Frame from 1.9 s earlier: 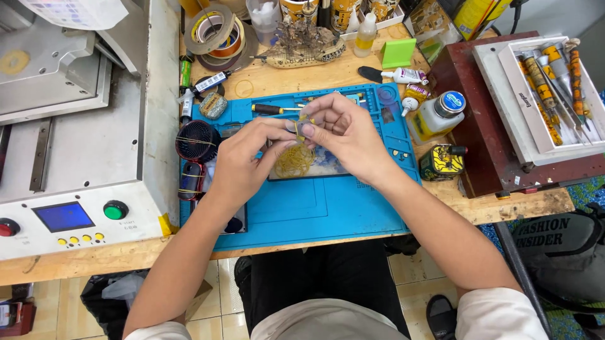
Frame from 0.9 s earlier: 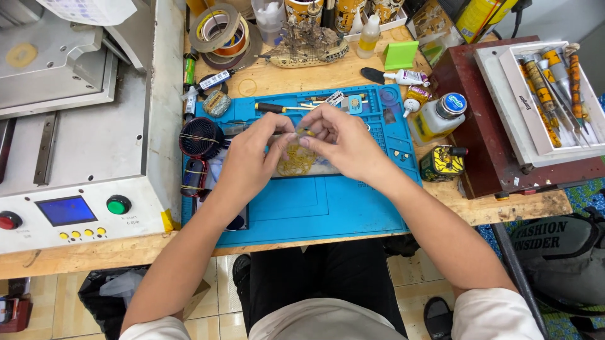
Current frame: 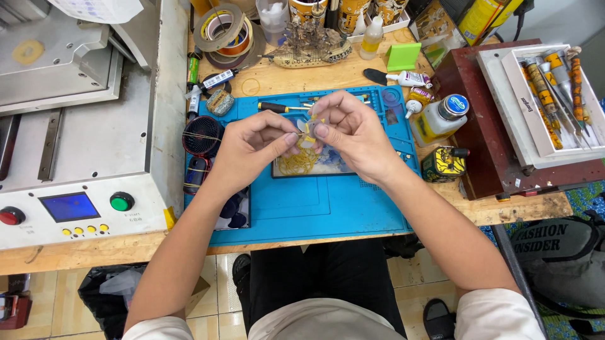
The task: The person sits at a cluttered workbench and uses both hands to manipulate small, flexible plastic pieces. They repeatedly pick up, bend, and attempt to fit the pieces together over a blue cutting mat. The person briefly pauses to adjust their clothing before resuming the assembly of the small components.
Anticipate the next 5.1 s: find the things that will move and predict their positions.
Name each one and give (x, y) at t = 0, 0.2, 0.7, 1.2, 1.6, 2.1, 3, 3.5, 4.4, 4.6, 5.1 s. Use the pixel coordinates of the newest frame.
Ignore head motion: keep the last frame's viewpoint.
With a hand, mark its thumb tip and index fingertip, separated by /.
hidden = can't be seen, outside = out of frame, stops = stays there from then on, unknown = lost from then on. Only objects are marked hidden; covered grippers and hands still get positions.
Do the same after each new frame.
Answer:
translucent plastic pieces with yellow tabs: (308, 129) (297, 142) (310, 126) (307, 123) (308, 123) (302, 134) (299, 139) (306, 129) (309, 122) (308, 122) (314, 118)
left hand: (294, 139)/(297, 133) (289, 132)/(292, 126) (294, 128)/(297, 131) (296, 134)/(300, 131) (292, 129)/(300, 125) (287, 129)/(288, 125) (288, 133)/(286, 129) (294, 137)/(295, 138) (292, 131)/(303, 129) (292, 130)/(301, 128) (293, 131)/(295, 126)
right hand: (316, 125)/(313, 107) (304, 146)/(299, 127) (309, 128)/(311, 112) (313, 120)/(316, 107) (315, 121)/(317, 106) (312, 129)/(310, 112) (306, 145)/(303, 131) (307, 131)/(307, 117) (317, 119)/(317, 105) (318, 119)/(318, 105) (325, 113)/(320, 102)

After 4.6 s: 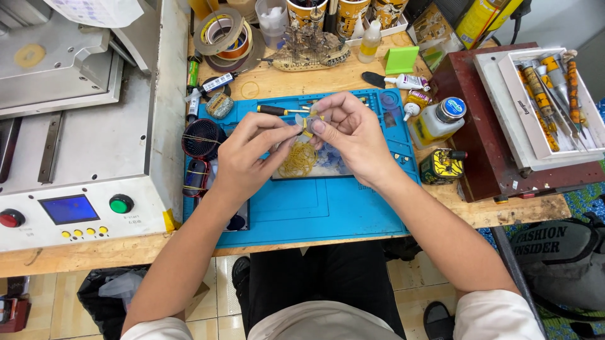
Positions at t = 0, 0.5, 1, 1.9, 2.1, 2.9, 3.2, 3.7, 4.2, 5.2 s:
translucent plastic pieces with yellow tabs: (306, 125) (312, 120) (310, 136) (303, 130) (302, 128) (311, 123) (313, 124) (312, 132) (297, 145) (302, 134)
left hand: (290, 132)/(299, 130) (291, 133)/(292, 128) (287, 132)/(290, 135) (295, 136)/(292, 138) (294, 133)/(293, 137) (296, 140)/(297, 140) (303, 153)/(305, 153) (295, 142)/(294, 135) (287, 133)/(290, 133) (299, 144)/(297, 145)
right hand: (316, 122)/(316, 107) (323, 115)/(318, 104) (321, 126)/(311, 114) (306, 131)/(307, 116) (309, 126)/(309, 114) (322, 116)/(317, 107) (324, 116)/(314, 107) (322, 122)/(312, 112) (305, 148)/(301, 137) (309, 136)/(307, 123)

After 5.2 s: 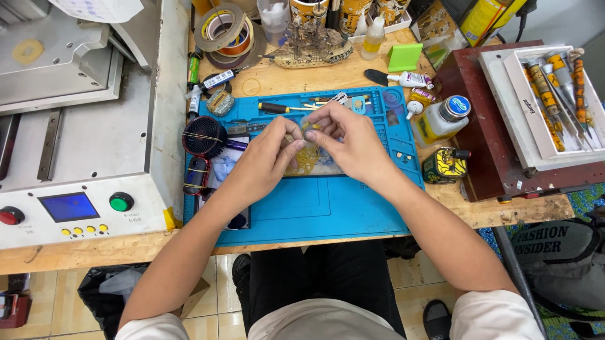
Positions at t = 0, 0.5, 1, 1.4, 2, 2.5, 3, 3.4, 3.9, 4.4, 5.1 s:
translucent plastic pieces with yellow tabs: (304, 131) (311, 121) (312, 121) (313, 119) (300, 131) (305, 127) (310, 121) (308, 121) (324, 105) (321, 107) (316, 112)
left hand: (301, 142)/(299, 142) (301, 135)/(303, 132) (300, 133)/(304, 127) (296, 129)/(299, 123) (291, 134)/(291, 133) (292, 134)/(294, 133) (295, 130)/(296, 123) (288, 126)/(286, 116) (300, 164)/(301, 148) (298, 152)/(303, 147) (297, 151)/(302, 144)
right hand: (312, 134)/(310, 120) (316, 117)/(316, 105) (318, 115)/(317, 104) (322, 115)/(318, 106) (310, 137)/(305, 124) (306, 131)/(305, 117) (312, 122)/(316, 109) (312, 123)/(315, 109) (331, 102)/(334, 93) (325, 107)/(326, 93) (317, 116)/(318, 100)

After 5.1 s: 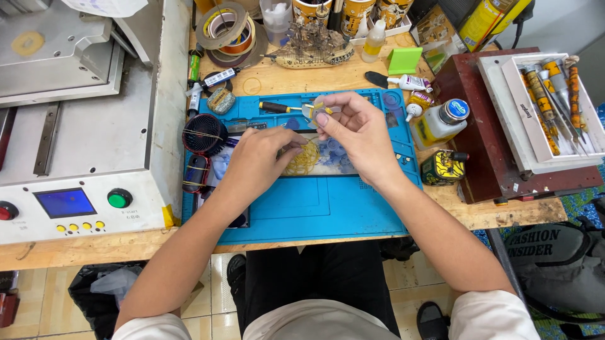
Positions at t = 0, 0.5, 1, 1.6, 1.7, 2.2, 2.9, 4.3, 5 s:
translucent plastic pieces with yellow tabs: (318, 113) (314, 112) (309, 127) (307, 120) (305, 118) (315, 110) (313, 112) (304, 132) (313, 124)
left hand: (298, 151)/(303, 144) (294, 143)/(302, 128) (305, 142)/(299, 97) (301, 138)/(294, 103) (301, 138)/(298, 106) (304, 173)/(303, 161) (300, 164)/(299, 159) (284, 122)/(294, 120) (302, 135)/(303, 135)
right hand: (319, 116)/(320, 101) (315, 120)/(316, 101) (307, 132)/(311, 90) (317, 122)/(318, 95) (315, 123)/(313, 101) (319, 116)/(324, 101) (317, 116)/(319, 92) (310, 135)/(306, 121) (314, 125)/(312, 112)

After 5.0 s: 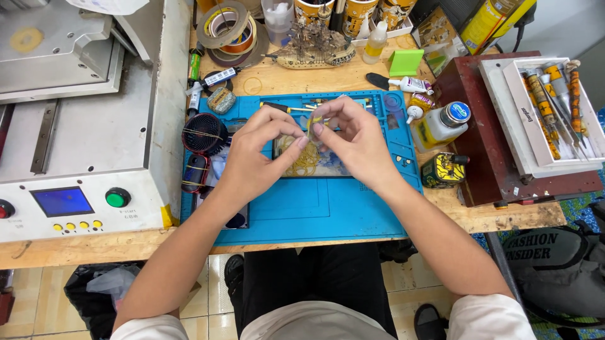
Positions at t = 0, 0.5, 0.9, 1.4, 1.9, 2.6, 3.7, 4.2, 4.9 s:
yellow rubber band: (310, 130) (313, 129) (310, 127) (309, 134) (313, 135) (306, 143) (306, 130) stops
left hand: (303, 137)/(305, 137) (303, 145)/(307, 146) (299, 138)/(305, 137) (306, 146)/(310, 144) (307, 150)/(311, 150) (300, 154)/(300, 160) (297, 128)/(299, 124) stops
right hand: (315, 127)/(314, 114) (327, 115)/(327, 105) (329, 114)/(327, 104) (313, 129)/(312, 115) (332, 117)/(329, 106) (329, 125)/(322, 114) (310, 134)/(307, 120) (315, 129)/(321, 122) (314, 128)/(315, 107)

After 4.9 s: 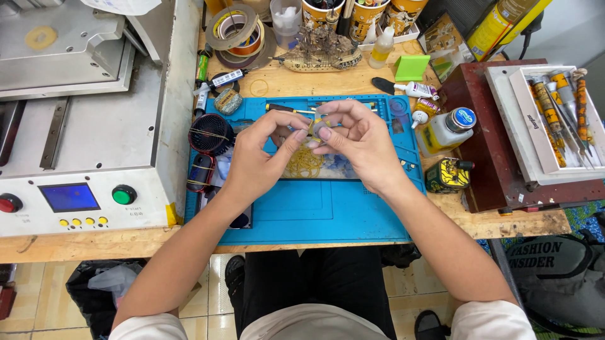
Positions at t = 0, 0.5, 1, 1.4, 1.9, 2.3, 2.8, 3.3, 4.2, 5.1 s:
translucent plastic pieces with yellow tabs: (315, 132) (320, 124) (319, 129) (310, 140) (306, 139) (317, 131) (322, 125) (307, 141) (320, 126) (323, 123)
yellow rubber band: (313, 128) (316, 126) (315, 131) (308, 141) (306, 139) (315, 133) (317, 130) (305, 141) (317, 130) (319, 127)
right hand: (320, 130)/(321, 109) (326, 126)/(324, 112) (328, 125)/(324, 112) (318, 138)/(306, 127) (314, 146)/(310, 128) (319, 136)/(318, 120) (328, 122)/(323, 112) (313, 137)/(306, 127) (321, 130)/(325, 116) (328, 120)/(332, 109)

